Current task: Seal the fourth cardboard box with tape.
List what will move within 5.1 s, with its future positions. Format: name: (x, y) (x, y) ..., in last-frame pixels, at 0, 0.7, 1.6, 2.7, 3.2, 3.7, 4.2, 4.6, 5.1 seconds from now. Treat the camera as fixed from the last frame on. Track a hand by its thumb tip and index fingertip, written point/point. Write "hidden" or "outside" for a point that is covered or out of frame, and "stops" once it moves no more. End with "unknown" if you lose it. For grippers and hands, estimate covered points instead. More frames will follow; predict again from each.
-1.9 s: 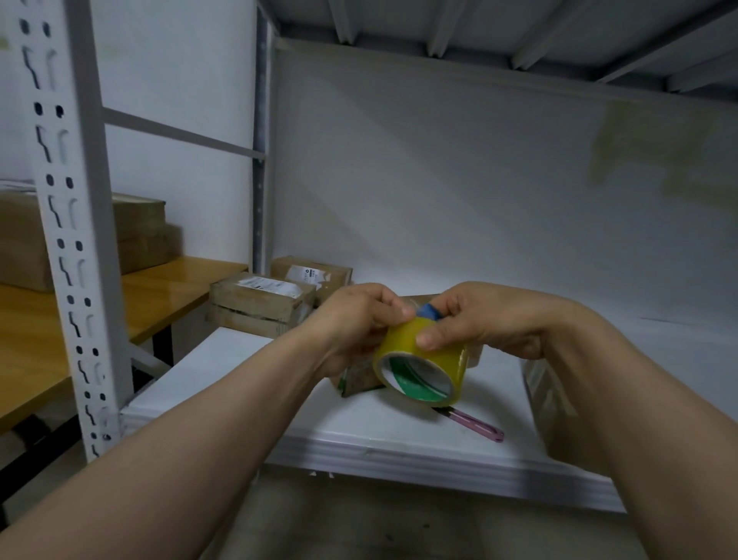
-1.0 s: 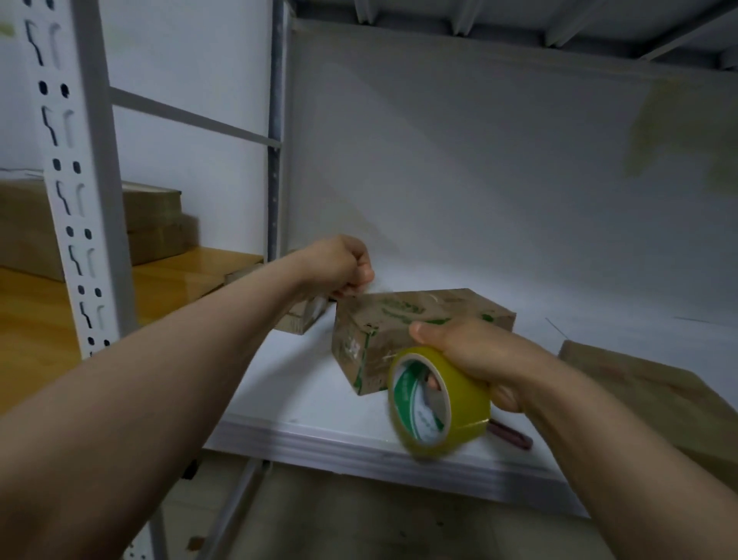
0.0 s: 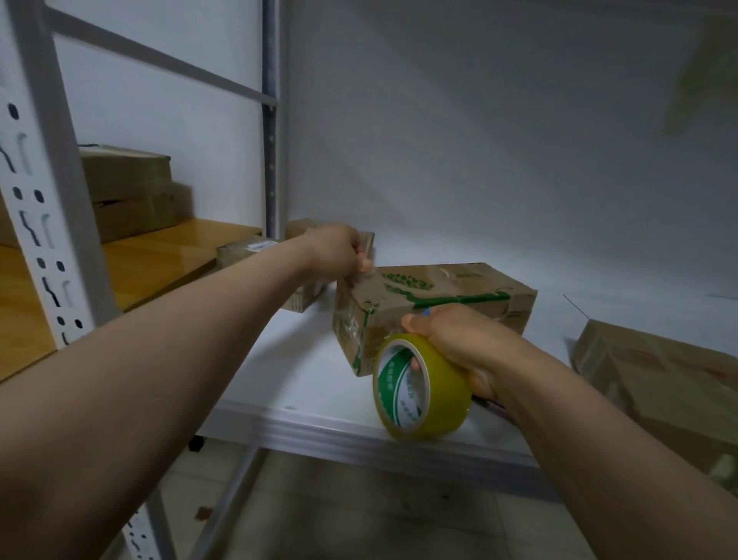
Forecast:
yellow tape roll: (421, 387) (414, 385) (400, 380) (400, 380) (395, 366) (397, 369) (401, 356) (403, 365) (409, 363)
cardboard box with green print: (432, 300) (432, 300) (450, 296) (464, 323) (484, 327) (484, 327) (512, 318) (507, 320) (500, 321)
pink-handled thread snips: (491, 408) (491, 408) (491, 408) (491, 408) (491, 408) (496, 339) (420, 275) (426, 274) (459, 322)
left hand: (372, 263)/(360, 267) (356, 273)/(363, 265) (366, 269)/(372, 263) (375, 246)/(386, 260) (416, 315)/(413, 309) (423, 323)/(407, 332) (427, 311)/(424, 320) (419, 322)/(415, 326) (425, 326)/(427, 333)
right hand: (402, 317)/(399, 336) (395, 320)/(392, 337) (397, 306)/(383, 301) (412, 305)/(416, 295) (497, 354)/(508, 356) (492, 337)/(496, 352) (409, 295)/(412, 269) (406, 293)/(414, 275) (446, 305)/(466, 334)

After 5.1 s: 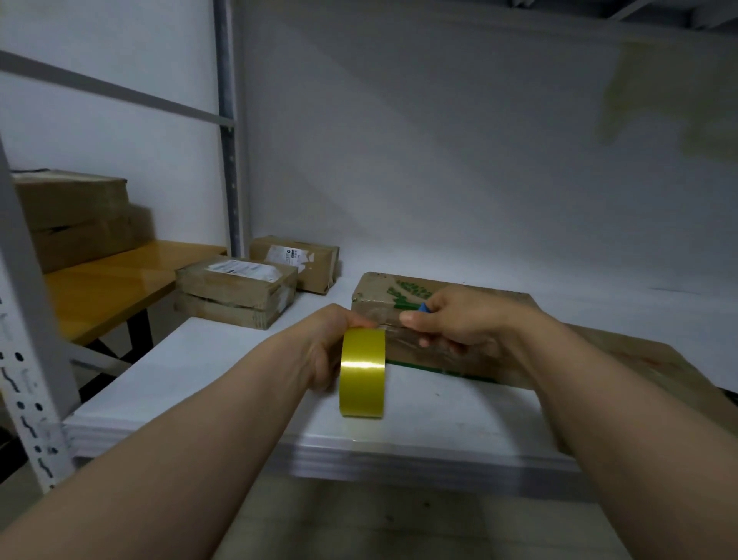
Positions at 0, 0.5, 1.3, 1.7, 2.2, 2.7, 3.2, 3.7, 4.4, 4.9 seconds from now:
yellow tape roll: (362, 372) (361, 374) (356, 375) (340, 389) (328, 385) (316, 361) (325, 331) (352, 355) (303, 367) (321, 395)
cardboard box with green print: (447, 323) (447, 323) (447, 323) (461, 320) (459, 317) (465, 315) (444, 325) (400, 318) (415, 335) (415, 343)
pink-handled thread snips: (413, 329) (412, 332) (408, 264) (379, 292) (377, 300) (381, 307) (467, 266) (454, 258) (426, 279) (408, 297)
left hand: (382, 335)/(385, 341) (375, 337)/(379, 342) (376, 341)/(378, 349) (380, 351)/(388, 361) (361, 338)/(372, 350) (347, 315)/(360, 321) (349, 284)/(356, 287) (361, 300)/(375, 306) (357, 317)/(353, 335) (371, 345)/(355, 358)
right hand: (400, 313)/(421, 340) (400, 316)/(407, 339) (377, 291)/(404, 287) (357, 317)/(381, 291) (363, 309)/(369, 311) (398, 309)/(371, 292) (476, 274)/(457, 276) (465, 270)/(451, 272) (419, 283)/(419, 296) (394, 307)/(396, 305)

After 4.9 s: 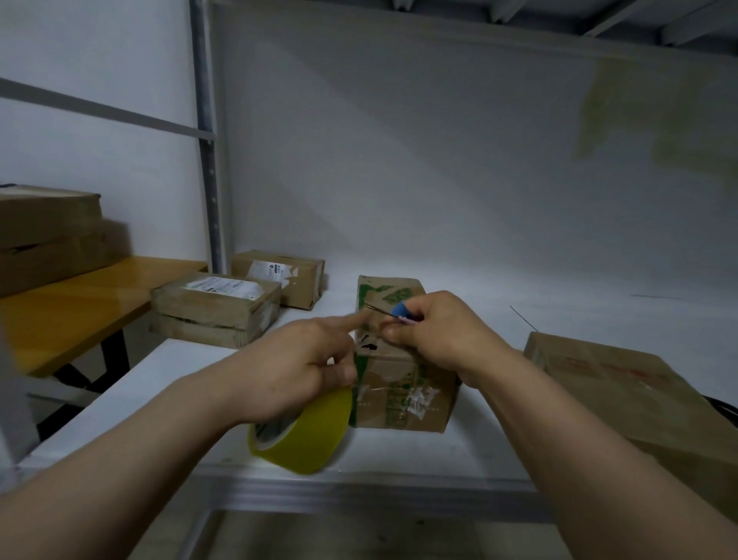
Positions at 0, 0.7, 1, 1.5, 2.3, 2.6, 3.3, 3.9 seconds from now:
yellow tape roll: (301, 432) (278, 455) (280, 443) (352, 295) (447, 300) (454, 310) (449, 315) (445, 314)
pink-handled thread snips: (394, 315) (393, 327) (402, 314) (424, 252) (479, 240) (481, 273) (494, 279) (505, 285)
left hand: (356, 369)/(340, 384) (342, 388)/(347, 386) (347, 378)/(326, 390) (320, 274)/(328, 268) (315, 310)/(308, 306) (331, 333)/(324, 333) (347, 356)/(349, 367) (354, 343)/(322, 327)
right hand: (380, 327)/(382, 324) (383, 333)/(377, 332) (385, 316)/(387, 337) (389, 253)/(388, 309) (467, 275)/(445, 235) (477, 287)/(444, 263) (468, 297)/(447, 257) (446, 301)/(450, 299)

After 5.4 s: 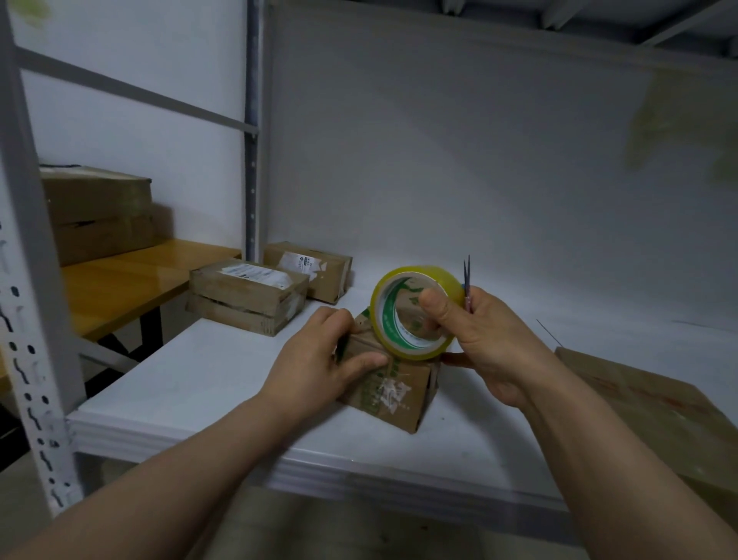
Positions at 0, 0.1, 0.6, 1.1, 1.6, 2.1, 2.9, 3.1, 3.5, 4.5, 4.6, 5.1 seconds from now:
yellow tape roll: (417, 313) (419, 313) (417, 313) (420, 311) (419, 311) (424, 312) (447, 319) (441, 321) (422, 306) (459, 374) (455, 377) (447, 376)
cardboard box with green print: (394, 367) (393, 367) (390, 367) (391, 366) (394, 366) (392, 368) (396, 368) (411, 373) (422, 365) (469, 322) (468, 320) (474, 319)
pink-handled thread snips: (467, 285) (469, 286) (468, 287) (470, 290) (468, 288) (467, 263) (477, 263) (473, 263) (471, 255) (501, 305) (496, 312) (492, 328)
left hand: (386, 358)/(355, 343) (378, 350)/(357, 340) (377, 352)/(360, 339) (380, 351)/(370, 305) (378, 350)/(382, 290) (379, 347)/(383, 331) (382, 346)/(389, 338) (387, 360)/(397, 345) (419, 358)/(405, 327) (419, 369)/(414, 317) (416, 369)/(418, 327) (410, 362)/(402, 281)
right hand: (421, 290)/(421, 307) (422, 292)/(419, 303) (416, 290)/(416, 296) (414, 311)/(417, 293) (413, 312)/(411, 298) (415, 297)/(420, 297) (432, 296)/(448, 305) (429, 278)/(447, 305) (436, 249)/(423, 283) (462, 314)/(452, 343) (456, 320)/(446, 349) (451, 324)/(439, 348)

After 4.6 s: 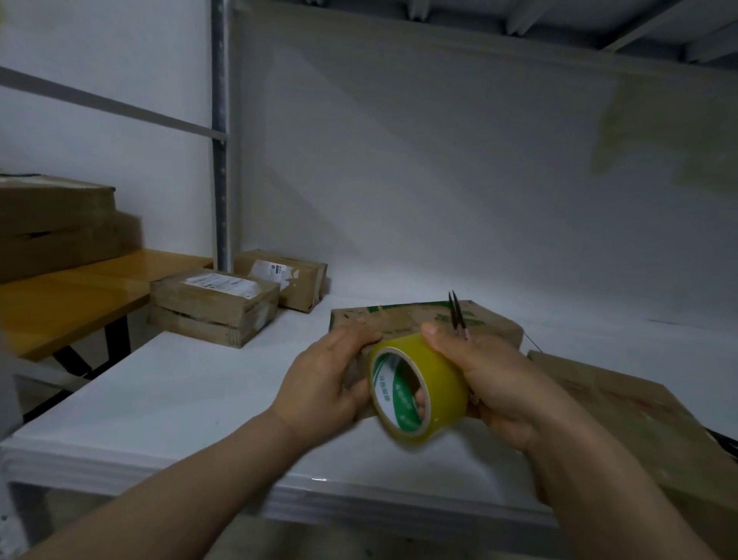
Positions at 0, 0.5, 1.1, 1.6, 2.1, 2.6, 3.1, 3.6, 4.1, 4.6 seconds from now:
yellow tape roll: (417, 387) (411, 385) (403, 380) (387, 383) (381, 378) (372, 392) (382, 391) (377, 404) stops
cardboard box with green print: (424, 327) (434, 328) (431, 326) (433, 332) (434, 334) (427, 343) stops
pink-handled thread snips: (458, 318) (456, 334) (445, 328) (439, 336) (440, 339) (422, 319) (376, 325) (388, 306) (423, 330) (396, 343)
left hand: (382, 379)/(383, 335) (377, 371)/(369, 288) (372, 366)/(382, 301) (357, 366)/(347, 269) (354, 357)/(342, 274) (387, 345)/(368, 358) (391, 327)/(370, 361) (389, 358)/(394, 351) stops
right hand: (417, 327)/(410, 357) (413, 331)/(404, 357) (407, 329)/(397, 356) (396, 335)/(383, 350) (395, 335)/(383, 341) (396, 319)/(406, 349) (375, 336)/(370, 333) (371, 313)/(364, 302) (416, 340)/(424, 311) (395, 351)/(398, 328)

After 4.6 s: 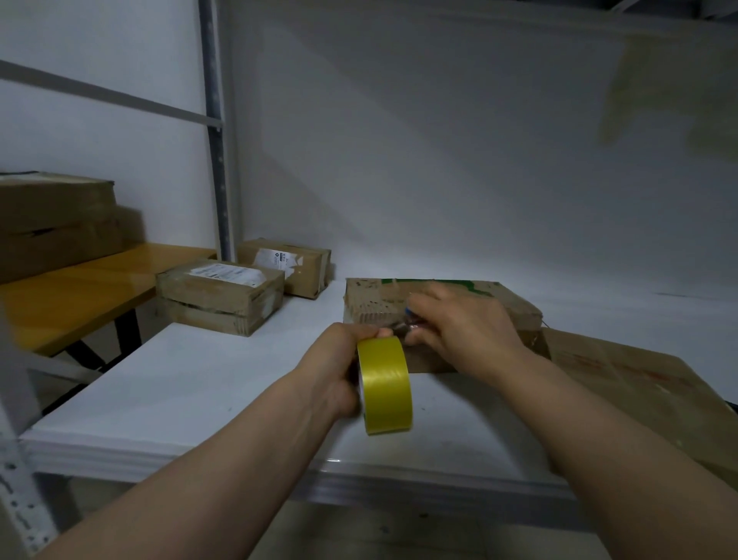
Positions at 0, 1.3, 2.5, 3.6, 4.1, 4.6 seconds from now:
yellow tape roll: (384, 384) (361, 404) (301, 383) (324, 448) (310, 452) (295, 456)
cardboard box with green print: (441, 324) (439, 322) (426, 358) (420, 371) (409, 357) (400, 354)
pink-handled thread snips: (404, 324) (381, 298) (430, 295) (407, 311) (449, 310) (448, 307)
left hand: (393, 339)/(399, 333) (379, 342)/(392, 336) (333, 333)/(346, 345) (356, 377)/(362, 392) unknown
right hand: (403, 333)/(405, 310) (367, 324)/(373, 304) (398, 307)/(397, 324) (390, 313)/(367, 316) (436, 320)/(424, 316) (435, 315)/(425, 307)

